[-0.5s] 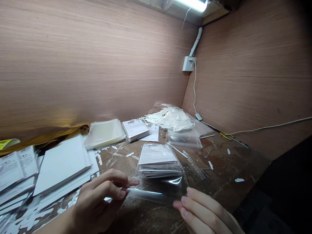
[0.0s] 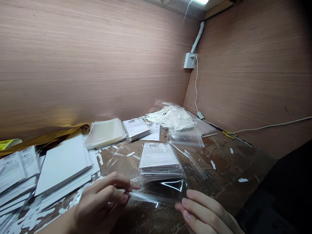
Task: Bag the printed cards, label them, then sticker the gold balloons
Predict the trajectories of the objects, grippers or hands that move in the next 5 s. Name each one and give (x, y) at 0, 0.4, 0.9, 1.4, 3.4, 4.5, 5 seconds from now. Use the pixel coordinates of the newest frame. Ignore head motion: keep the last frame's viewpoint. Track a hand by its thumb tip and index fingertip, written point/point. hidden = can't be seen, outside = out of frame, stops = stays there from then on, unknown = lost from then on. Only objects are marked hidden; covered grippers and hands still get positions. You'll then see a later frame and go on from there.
stack of printed cards in clear plastic bag: (160, 163) (157, 161) (157, 161) (157, 163) (154, 166) (144, 178) (148, 179)
left hand: (124, 194)/(125, 206) (132, 198)/(131, 211) (136, 203)/(133, 214) (134, 207)/(133, 216) (137, 220)/(149, 221) (135, 199)/(140, 187) (134, 195)/(144, 200)
right hand: (186, 203)/(182, 214) (179, 209)/(173, 214) (150, 199)/(143, 201) (145, 206)/(140, 209) unknown

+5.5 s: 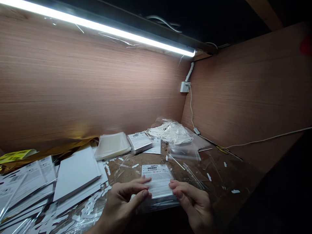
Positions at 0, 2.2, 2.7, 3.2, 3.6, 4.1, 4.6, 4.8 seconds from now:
stack of printed cards in clear plastic bag: (158, 186) (168, 180) (160, 175) (136, 132) (139, 138) stops
left hand: (148, 191)/(151, 191) (157, 213)/(148, 201) (149, 206)/(152, 204) (140, 212)/(146, 206) (103, 156)/(102, 153) (17, 171)/(12, 174) outside outside

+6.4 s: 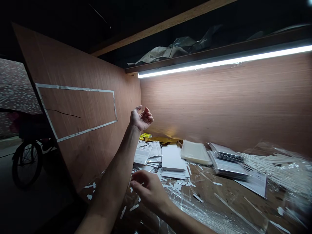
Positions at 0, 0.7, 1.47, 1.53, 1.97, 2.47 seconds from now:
left hand: (142, 104)/(147, 107) (139, 101)/(141, 103) (140, 102)/(145, 104) (140, 102)/(145, 104) (138, 103)/(142, 104) (132, 101)/(136, 103)
right hand: (133, 186)/(130, 180) (126, 183)/(127, 182) (132, 169)/(132, 173) (131, 173)/(131, 177) (132, 173)/(131, 166) (115, 221)/(113, 209)

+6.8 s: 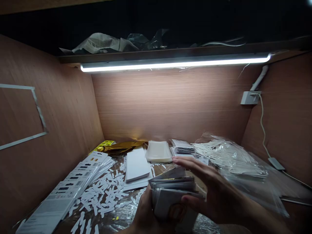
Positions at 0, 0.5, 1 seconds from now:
stack of sleeved printed cards: (173, 195) (173, 202) (185, 215)
left hand: (178, 219)/(167, 183) (184, 230)/(176, 200) (178, 233)/(173, 210)
right hand: (183, 195)/(174, 162) (180, 217)/(171, 185) (192, 214)/(190, 186)

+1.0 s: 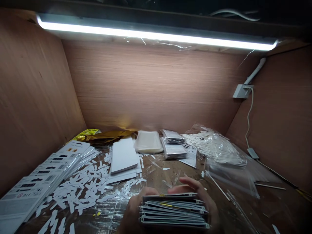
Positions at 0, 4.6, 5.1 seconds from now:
stack of sleeved printed cards: (173, 210) (179, 216) (174, 225)
right hand: (182, 212)/(181, 179) (190, 233)/(180, 211) (192, 231)/(180, 217)

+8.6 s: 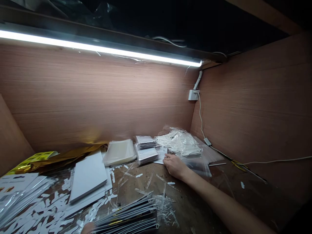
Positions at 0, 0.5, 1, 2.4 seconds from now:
right hand: (162, 168)/(161, 163) (166, 167)/(165, 162) (180, 155)/(177, 156) unknown

